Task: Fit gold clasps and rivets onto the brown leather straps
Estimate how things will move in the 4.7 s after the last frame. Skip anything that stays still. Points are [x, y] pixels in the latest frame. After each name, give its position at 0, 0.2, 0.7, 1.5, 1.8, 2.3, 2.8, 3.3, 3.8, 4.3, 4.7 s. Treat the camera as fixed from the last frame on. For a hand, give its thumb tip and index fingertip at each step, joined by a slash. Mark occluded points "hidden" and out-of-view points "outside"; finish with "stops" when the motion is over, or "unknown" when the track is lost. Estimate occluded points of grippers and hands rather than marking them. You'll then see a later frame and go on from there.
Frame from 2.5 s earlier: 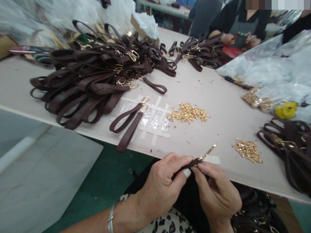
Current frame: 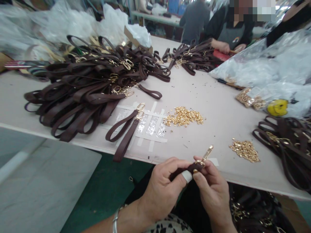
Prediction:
brown leather strap with gold clasp: [189, 170] [190, 170] [188, 181] [183, 204] [181, 179] [184, 155] [190, 144] [191, 144] [194, 143] [186, 139] [180, 145]
small gold rivet cap: hidden hidden hidden hidden hidden hidden hidden hidden [205, 149] [195, 149] [195, 149]
left hand: [189, 174]/[198, 168] [189, 175]/[197, 169] [192, 186]/[195, 182] [183, 184]/[204, 206] [180, 163]/[195, 173] [186, 160]/[196, 148] [182, 153]/[192, 139] [185, 149]/[194, 138] [191, 148]/[198, 141] [191, 132]/[191, 128] [186, 135]/[187, 133]
right hand: [193, 173]/[195, 160] [191, 176]/[191, 171] [189, 185]/[195, 196] [173, 210]/[173, 219] [178, 182]/[178, 194] [191, 156]/[195, 154] [193, 148]/[195, 144] [194, 146]/[200, 144] [204, 144]/[208, 140] [204, 138]/[209, 133] [221, 147]/[225, 146]

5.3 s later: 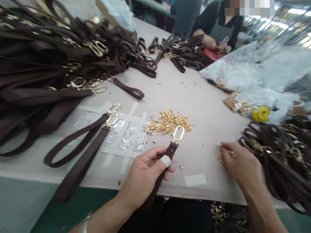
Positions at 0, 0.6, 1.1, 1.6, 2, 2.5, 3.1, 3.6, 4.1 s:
brown leather strap with gold clasp: [164, 166] [169, 158] [170, 161] [171, 161] [172, 168] [167, 193] [168, 186] [165, 190] [170, 177]
left hand: [171, 157]/[172, 152] [172, 159]/[176, 153] [173, 165]/[181, 157] [173, 166]/[182, 160] [183, 173]/[183, 170] [171, 199]/[178, 194] [174, 190]/[180, 186] [170, 193]/[176, 189] [172, 185]/[177, 176]
right hand: [223, 148]/[221, 145] [219, 150]/[221, 147] [181, 164]/[187, 163] [181, 163]/[189, 159] [184, 170]/[192, 159] [171, 200]/[176, 186] [181, 190]/[186, 183] [171, 197]/[174, 188] [176, 185]/[177, 174]

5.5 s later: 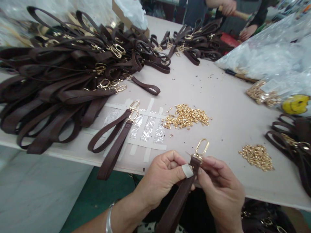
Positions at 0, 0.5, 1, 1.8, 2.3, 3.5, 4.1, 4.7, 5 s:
brown leather strap with gold clasp: [183, 192] [193, 170] [179, 188] [177, 176] [165, 166] [148, 171] [150, 183] [170, 180] [170, 183]
left hand: [196, 167]/[186, 170] [191, 171]/[191, 172] [194, 167]/[184, 168] [184, 153]/[184, 145] [171, 148]/[168, 140] [155, 148]/[165, 144] [167, 156]/[171, 157] [181, 158]/[184, 156] [181, 166]/[176, 166]
right hand: [195, 169]/[201, 161] [196, 164]/[198, 160] [194, 165]/[197, 154] [205, 151]/[210, 142] [209, 145]/[206, 139] [183, 145]/[183, 148] [172, 159]/[172, 164] [186, 162]/[189, 154] [186, 166]/[188, 157]

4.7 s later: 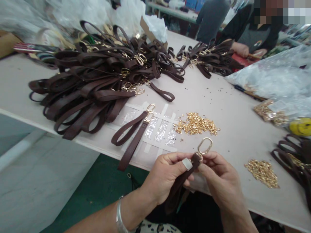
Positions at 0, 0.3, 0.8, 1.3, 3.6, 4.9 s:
brown leather strap with gold clasp: [182, 179] [184, 181] [189, 177] [186, 179] hidden hidden
brown leather strap with gold clasp: [129, 129] [129, 129] [129, 129] [129, 129] [140, 119] [135, 115]
left hand: [195, 159]/[196, 159] [195, 166]/[190, 166] [197, 170]/[190, 169] [195, 170]/[196, 162] [145, 123]/[145, 115] [135, 116]/[141, 115]
right hand: [198, 165]/[200, 158] [198, 168]/[201, 160] [197, 167]/[198, 161] [196, 171]/[197, 164] unknown

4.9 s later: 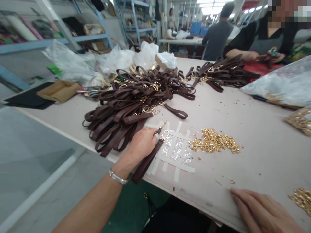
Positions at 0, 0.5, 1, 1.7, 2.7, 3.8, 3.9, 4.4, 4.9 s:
brown leather strap with gold clasp: [155, 134] [155, 130] [160, 176] [168, 192] [187, 187] [189, 197] [189, 196] [187, 183] hidden
small gold rivet cap: [232, 182] [232, 182] [232, 182] [232, 182] [232, 182] [232, 182] [232, 182] [232, 182] [235, 188]
left hand: [154, 136]/[159, 134] [156, 133]/[161, 130] [175, 161]/[178, 152] [183, 174]/[186, 164] [191, 191]/[207, 178] [202, 198]/[205, 184] [201, 197]/[202, 183] [200, 178]/[191, 167] unknown
right hand: [249, 211]/[234, 196] [222, 175]/[216, 168] [204, 167]/[198, 163] [208, 163]/[204, 162] [199, 187]/[197, 187] [244, 200]/[241, 191] [244, 199]/[242, 189] [248, 201]/[246, 191] [241, 199]/[239, 188]

